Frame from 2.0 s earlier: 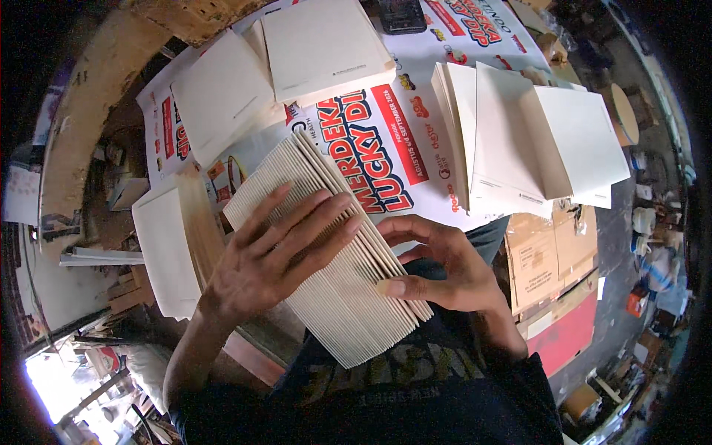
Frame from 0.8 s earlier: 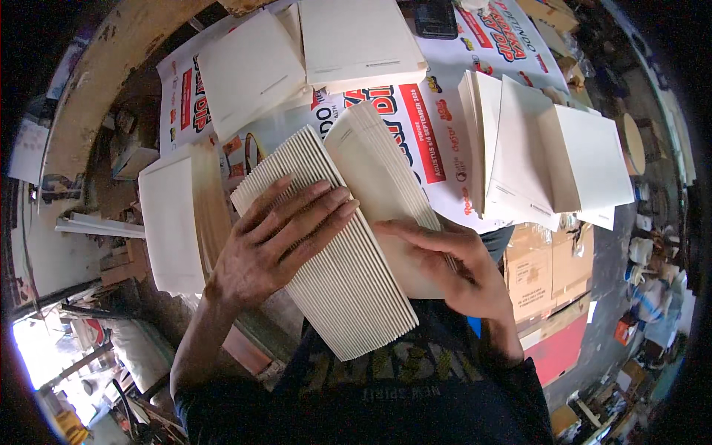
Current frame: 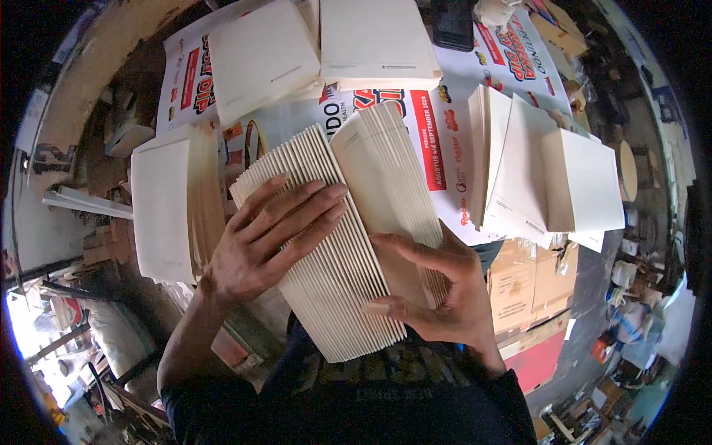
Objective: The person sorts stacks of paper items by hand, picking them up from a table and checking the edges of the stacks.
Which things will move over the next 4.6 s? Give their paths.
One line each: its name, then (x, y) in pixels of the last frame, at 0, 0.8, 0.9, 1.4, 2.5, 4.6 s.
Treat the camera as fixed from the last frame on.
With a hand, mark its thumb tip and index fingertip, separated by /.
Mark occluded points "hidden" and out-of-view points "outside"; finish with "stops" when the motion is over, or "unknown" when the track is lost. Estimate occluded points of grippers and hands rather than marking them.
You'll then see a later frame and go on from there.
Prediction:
stack of white folded paper booklets: (345, 234) (345, 234) (344, 234) (349, 234) (349, 233) (521, 227)
left hand: (308, 238)/(334, 209) (308, 241)/(335, 211) (307, 242)/(333, 213) (313, 238)/(338, 207) (306, 237)/(323, 221) (451, 180)/(438, 147)
right hand: (381, 295)/(385, 236) (376, 308)/(381, 240) (380, 298)/(381, 237) (376, 306)/(385, 240) (387, 290)/(436, 197) (558, 297)/(577, 245)

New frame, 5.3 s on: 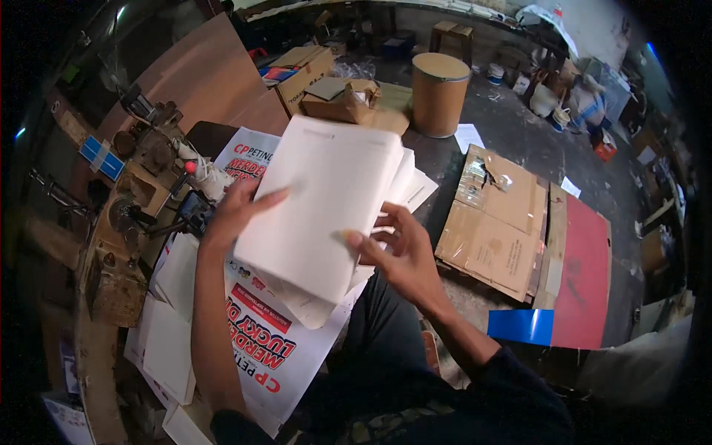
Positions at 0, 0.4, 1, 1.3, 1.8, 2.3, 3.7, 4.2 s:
stack of white folded paper booklets: (319, 206) (342, 187) (346, 177) (351, 170) (298, 246) (246, 376) (249, 344) (232, 384)
stack of white folded paper booklets: (362, 179) (362, 179) (362, 179) (334, 217) hidden hidden hidden hidden
left hand: (285, 190)/(287, 188) (314, 163)/(308, 170) (317, 152)/(325, 171) (334, 151)/(337, 170) (262, 278)/(257, 242) (265, 408)/(246, 386) (281, 400)/(264, 392) (240, 418)/(233, 398)
right hand: (350, 237)/(368, 206) (385, 206)/(399, 217) (390, 197)/(392, 206) (375, 179)/(388, 197) (337, 309)/(363, 218) (283, 376)/(234, 334) outside/(158, 415) (239, 347)/(229, 326)

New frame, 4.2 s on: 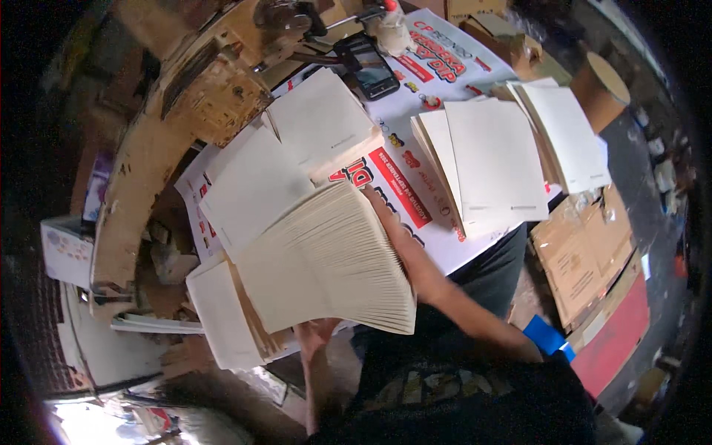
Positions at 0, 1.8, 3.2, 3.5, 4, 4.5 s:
stack of white folded paper booklets: (328, 261) (322, 272) (357, 264) (338, 266) (345, 272) (390, 317)
left hand: (309, 304)/(304, 275) (335, 319)/(312, 290) (362, 314)/(337, 288) (362, 312)/(337, 284) (344, 314)/(311, 270) (311, 354)/(324, 345)
right hand: (390, 220)/(370, 190) (385, 303)/(365, 215) (380, 378)/(332, 193) (365, 325)/(258, 249) (401, 311)/(357, 224) (439, 323)/(429, 308)

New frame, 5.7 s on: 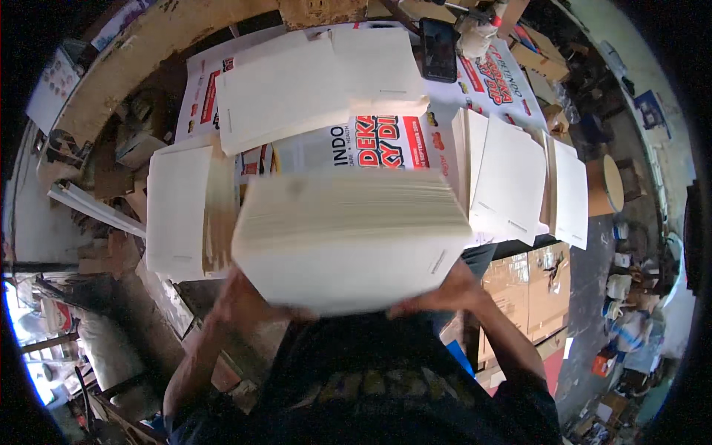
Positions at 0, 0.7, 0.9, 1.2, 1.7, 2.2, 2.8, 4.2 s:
stack of white folded paper booklets: (350, 239) (344, 228) (345, 221) (349, 219) (356, 202) (334, 198) (325, 201) (348, 200)
left hand: (305, 310)/(305, 253) (277, 269)/(245, 218) (283, 253)/(250, 203) (288, 263)/(249, 196) (353, 253)/(375, 137) (304, 239)/(272, 175) (295, 245)/(276, 212) (357, 163)/(326, 126)
right hand: (405, 305)/(396, 246) (403, 241)/(413, 174) (399, 227)/(410, 168) (397, 228)/(408, 174) (391, 240)/(406, 171) (425, 240)/(436, 113) (395, 253)/(409, 156) (366, 134)/(395, 100)

